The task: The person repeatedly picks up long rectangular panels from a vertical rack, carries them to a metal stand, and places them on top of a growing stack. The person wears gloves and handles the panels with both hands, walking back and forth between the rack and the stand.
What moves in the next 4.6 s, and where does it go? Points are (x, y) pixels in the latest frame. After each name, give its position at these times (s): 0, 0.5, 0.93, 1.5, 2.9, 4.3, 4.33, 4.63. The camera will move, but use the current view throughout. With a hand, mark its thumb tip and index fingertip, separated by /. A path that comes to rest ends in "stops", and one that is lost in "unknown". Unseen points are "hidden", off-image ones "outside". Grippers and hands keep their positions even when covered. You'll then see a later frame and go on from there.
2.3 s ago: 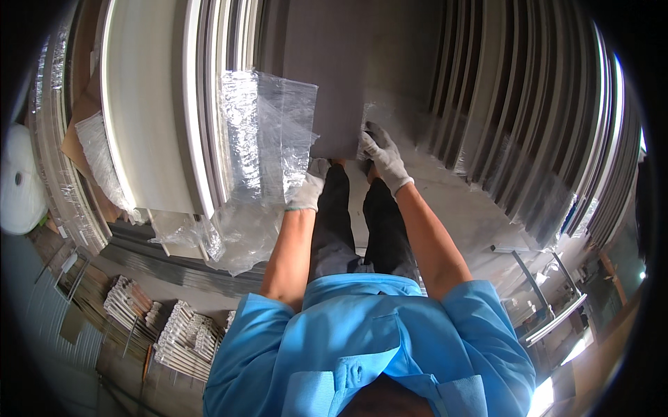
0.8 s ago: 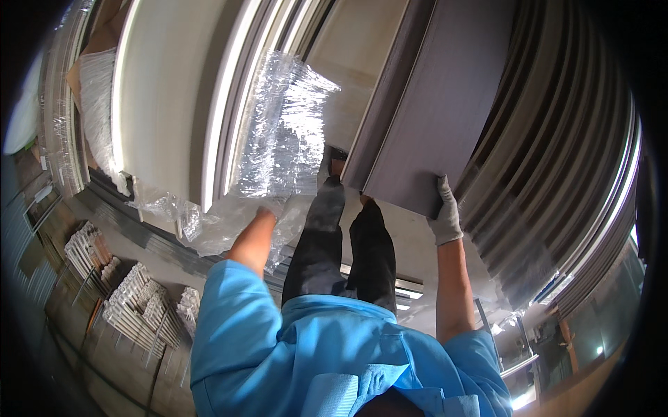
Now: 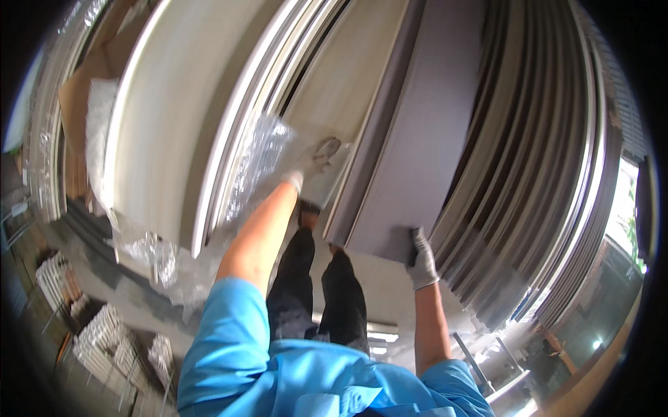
long dark gray-brown panel: (428, 109) (444, 57) (451, 156) (412, 235) (383, 284) (483, 369) (485, 372) (482, 396)
left hand: (342, 152)/(335, 139) (366, 161)/(356, 159) (377, 229)/(367, 221) (357, 297)/(356, 289) (342, 265)/(363, 274) (487, 362)/(475, 364) (487, 366)/(475, 368) (489, 391)/(480, 390)
right hand: (419, 229)/(405, 226) (403, 252)/(394, 238) (393, 337)/(389, 318) (387, 358)/(385, 343) outside (407, 410)/(393, 409) (409, 410)/(395, 409) outside

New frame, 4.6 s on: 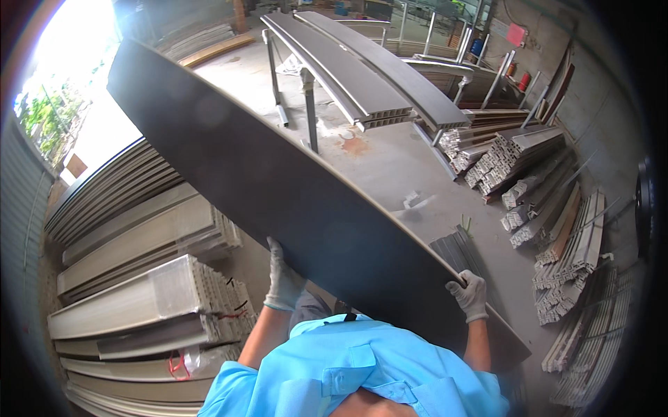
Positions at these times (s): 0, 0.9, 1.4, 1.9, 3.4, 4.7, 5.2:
long dark gray-brown panel: (297, 208) (416, 63) (423, 71) (427, 86) (419, 85) (408, 70) (402, 62)
left hand: (273, 239)/(296, 228) (395, 60)/(401, 68) (407, 73)/(408, 82) (402, 82)/(404, 90) (391, 79)/(392, 87) (377, 60)/(373, 71) (374, 57)/(372, 66)
right hand: (445, 285)/(461, 285) (510, 134)/(523, 158) (492, 128)/(502, 151) (482, 125)/(493, 144) (520, 206)/(526, 222) (539, 229)/(550, 240) (527, 202)/(527, 219)

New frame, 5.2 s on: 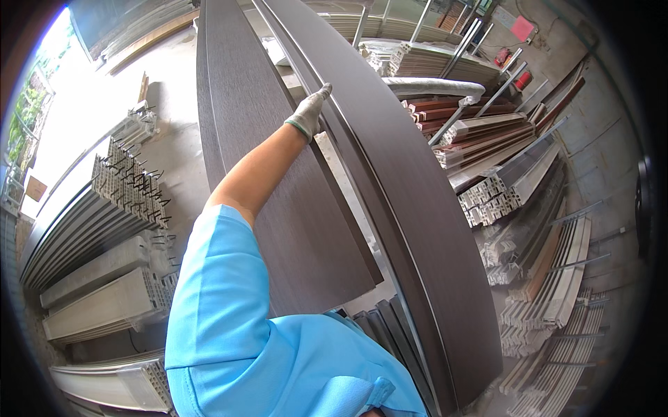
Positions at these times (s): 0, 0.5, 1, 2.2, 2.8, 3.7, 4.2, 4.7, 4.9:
long dark gray-brown panel: (381, 136) (375, 134) (338, 120) hidden hidden hidden hidden hidden hidden
left hand: (330, 85)/(328, 94) (335, 88)/(332, 99) (331, 120)/(336, 122) unknown
right hand: (498, 362)/(494, 358) (489, 309)/(476, 301) (473, 265)/(467, 257) outside outside outside outside outside outside

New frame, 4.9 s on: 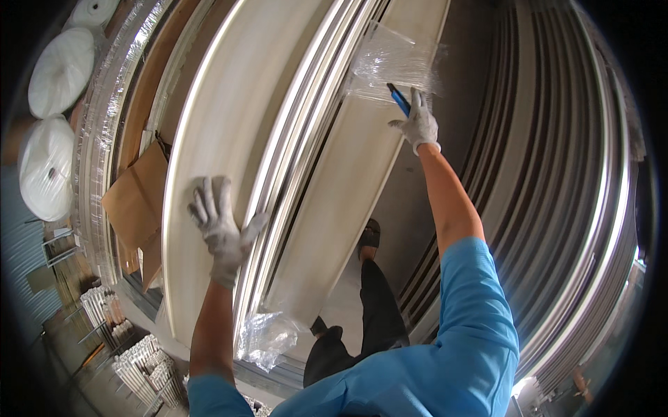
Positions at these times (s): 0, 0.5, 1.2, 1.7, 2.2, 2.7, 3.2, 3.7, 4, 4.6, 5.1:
long dark panel with beige underside: (355, 162) (355, 162) (355, 162) (355, 162) (355, 162) (355, 162) (355, 162) (355, 162) (355, 162) (327, 207) (329, 181)
blue utility knife: (401, 101) (391, 97) (338, 308) (321, 373) (331, 361) (317, 338) (315, 318) (313, 304) (306, 315) (361, 373) (474, 398)
loose piece of clear plastic wrap: (391, 68) (392, 84) (318, 292) (265, 358) hidden hidden hidden hidden hidden hidden hidden
wide band of clear plastic film: (269, 338) (269, 338) (269, 338) (269, 338) (269, 338) (262, 306) (257, 304) (254, 307) (251, 307) (249, 318) (249, 318)
left hand: (267, 215)/(223, 180) (266, 224)/(221, 186) (320, 328)/(285, 303) (258, 368)/(255, 354) (299, 336)/(294, 318) (308, 292)/(309, 276) (305, 286)/(307, 277) (303, 286)/(307, 279) (298, 293)/(301, 284) (270, 311)/(271, 297) (283, 307)/(277, 298)
right hand: (393, 125)/(414, 90) (390, 110)/(398, 103) (330, 301)/(329, 303) (319, 374)/(325, 368) (333, 361)/(334, 353) (318, 341)/(319, 334) (316, 324)/(323, 320) (312, 312)/(321, 301) (303, 326)/(312, 315) (356, 378)/(367, 374) (472, 397)/(481, 396)

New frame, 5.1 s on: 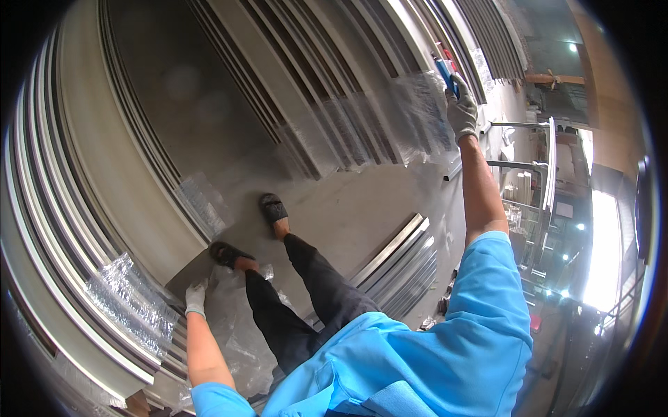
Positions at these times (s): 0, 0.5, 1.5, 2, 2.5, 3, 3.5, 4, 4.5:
long dark panel with beige underside: (110, 146) (130, 199) (143, 192) (129, 162) (156, 182) (169, 191) (192, 218) (189, 219) (191, 224)
left hand: (204, 279)/(198, 280) (173, 267)/(181, 264) (180, 253)/(175, 258) (200, 271)/(198, 269) (209, 260)/(206, 258) (223, 274)/(220, 269) (268, 308)/(266, 315) (149, 209)/(151, 217) (191, 258)/(189, 256)
right hand: (448, 89)/(454, 77) (298, 181)/(293, 168) (211, 210)/(220, 202) (220, 224)/(228, 214) (265, 259)/(272, 250) (268, 259)/(274, 254) (287, 273)/(290, 269) (263, 251)/(269, 245) (293, 296)/(296, 276)

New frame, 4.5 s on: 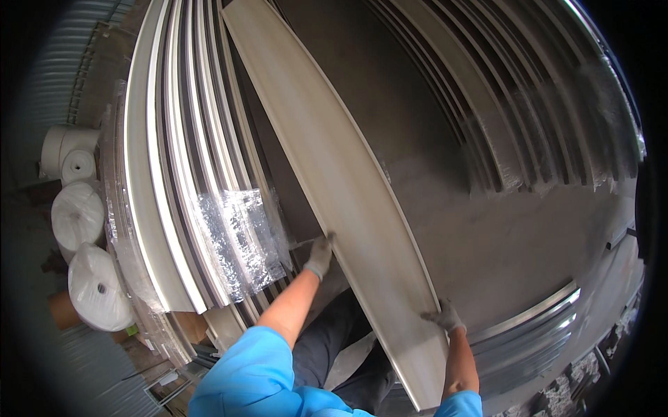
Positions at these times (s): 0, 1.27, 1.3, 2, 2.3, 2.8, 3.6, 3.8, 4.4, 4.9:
long dark panel with beige underside: (344, 188) (370, 197) (374, 198) (583, 203) hidden hidden hidden hidden hidden hidden
left hand: (334, 232)/(333, 230) (337, 259)/(368, 251) (342, 268)/(372, 256) (534, 379)/(528, 402) unknown
right hand: (420, 317)/(434, 298) outside/(440, 413) outside (478, 404)/(465, 387) outside/(490, 409) outside unknown

